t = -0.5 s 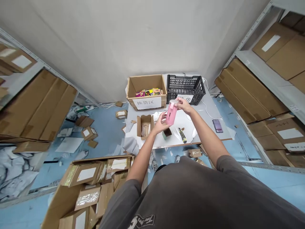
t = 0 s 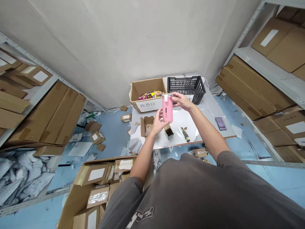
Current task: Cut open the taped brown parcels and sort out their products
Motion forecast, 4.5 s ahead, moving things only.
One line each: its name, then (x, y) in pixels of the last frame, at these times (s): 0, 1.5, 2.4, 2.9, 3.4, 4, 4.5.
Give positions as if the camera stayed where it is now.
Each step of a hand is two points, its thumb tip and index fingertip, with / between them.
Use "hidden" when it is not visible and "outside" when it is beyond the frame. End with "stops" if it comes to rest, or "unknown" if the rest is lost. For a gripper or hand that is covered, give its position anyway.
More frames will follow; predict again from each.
pink tumbler with lid: (167, 108) (170, 110) (169, 114) (167, 113) (168, 117) (167, 124) (167, 123)
left hand: (171, 121)/(163, 108) (174, 124)/(163, 106) (173, 126)/(163, 107) (174, 127)/(158, 107) (173, 130)/(162, 108) (168, 115)/(165, 115) (168, 121)/(166, 116)
right hand: (171, 100)/(169, 97) (171, 121)/(171, 105) (169, 123)/(170, 107) (167, 124)/(169, 108) (169, 125)/(169, 108) (168, 129)/(168, 116) (171, 134)/(170, 124)

